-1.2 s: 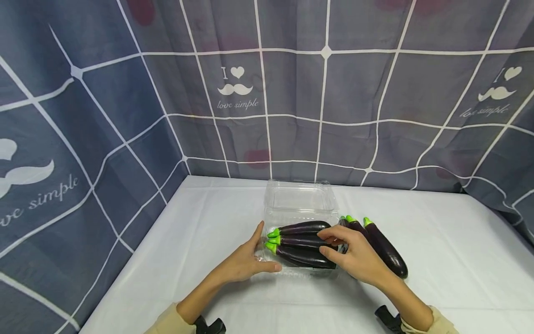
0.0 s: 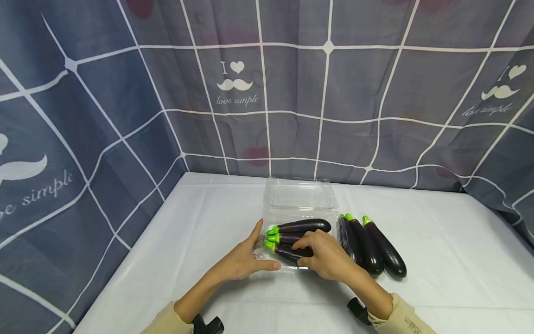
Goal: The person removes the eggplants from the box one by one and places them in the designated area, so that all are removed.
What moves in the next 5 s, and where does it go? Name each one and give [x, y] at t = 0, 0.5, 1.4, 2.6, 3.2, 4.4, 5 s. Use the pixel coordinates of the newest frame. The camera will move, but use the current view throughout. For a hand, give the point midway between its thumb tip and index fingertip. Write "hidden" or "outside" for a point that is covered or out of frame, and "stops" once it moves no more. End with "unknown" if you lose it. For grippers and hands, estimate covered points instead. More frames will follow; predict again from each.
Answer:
dark purple eggplant with green stem: [295, 253] [294, 252] [306, 235] [294, 254] [293, 253] [307, 233] [307, 233]
right hand: [294, 259] [292, 252] [303, 228] [302, 229] [293, 248] [304, 223] [307, 225]

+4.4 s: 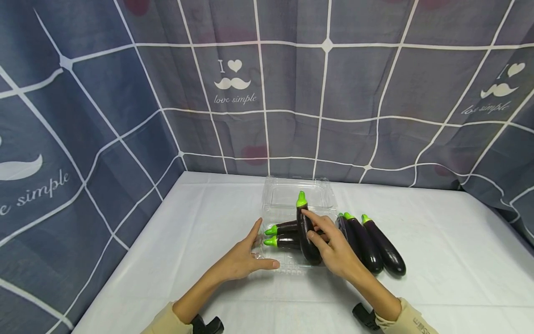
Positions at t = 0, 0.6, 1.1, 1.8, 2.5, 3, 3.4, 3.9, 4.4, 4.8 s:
dark purple eggplant with green stem: [306, 233] [306, 232] [314, 228] [314, 227] [325, 228] [360, 236] [396, 239] [414, 247] [412, 250] [407, 253]
right hand: [303, 223] [306, 224] [309, 224] [310, 223] [321, 224] [356, 231] [393, 232] [409, 240] [411, 245] [410, 245]

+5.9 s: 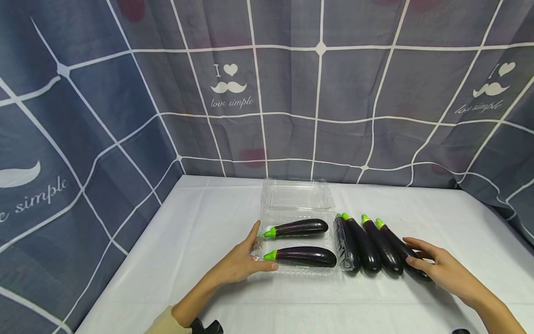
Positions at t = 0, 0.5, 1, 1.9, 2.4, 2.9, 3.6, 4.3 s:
right hand: [405, 251] [405, 252] [407, 252] [408, 250] [412, 244] [378, 235] [322, 240] [294, 247]

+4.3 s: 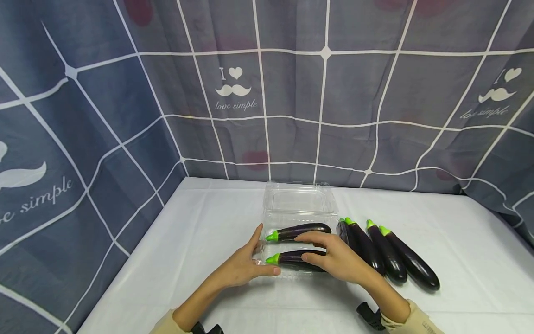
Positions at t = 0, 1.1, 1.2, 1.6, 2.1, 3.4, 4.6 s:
dark purple eggplant with green stem: [300, 259] [301, 255] [301, 254] [303, 243] [313, 236] [313, 233] [401, 228]
right hand: [297, 251] [297, 260] [297, 259] [300, 247] [305, 233] [308, 232] [399, 221]

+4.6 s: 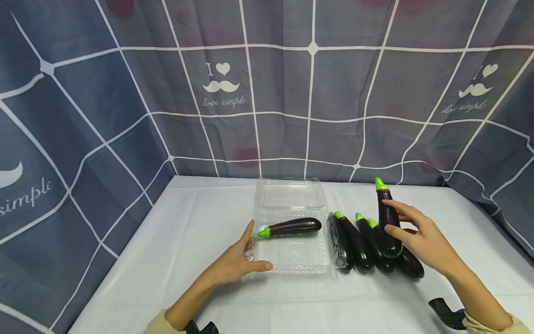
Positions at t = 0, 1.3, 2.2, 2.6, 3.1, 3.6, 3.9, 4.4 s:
dark purple eggplant with green stem: [388, 221] [426, 255] [417, 257] [415, 254] [413, 252] stops
right hand: [386, 213] [421, 246] [413, 248] [410, 246] [416, 247] stops

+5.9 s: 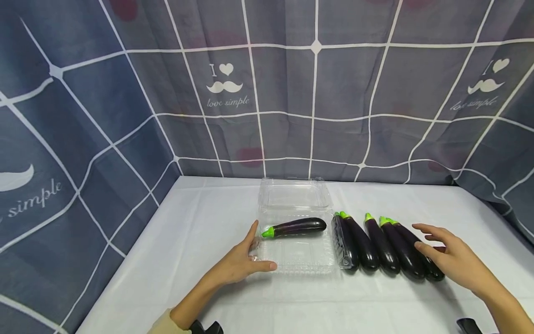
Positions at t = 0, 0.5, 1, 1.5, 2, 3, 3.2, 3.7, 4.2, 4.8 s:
right hand: [414, 236] [381, 226] [343, 226] [305, 229] [290, 228] [293, 229] [293, 231] [292, 238] [293, 237] [292, 224]

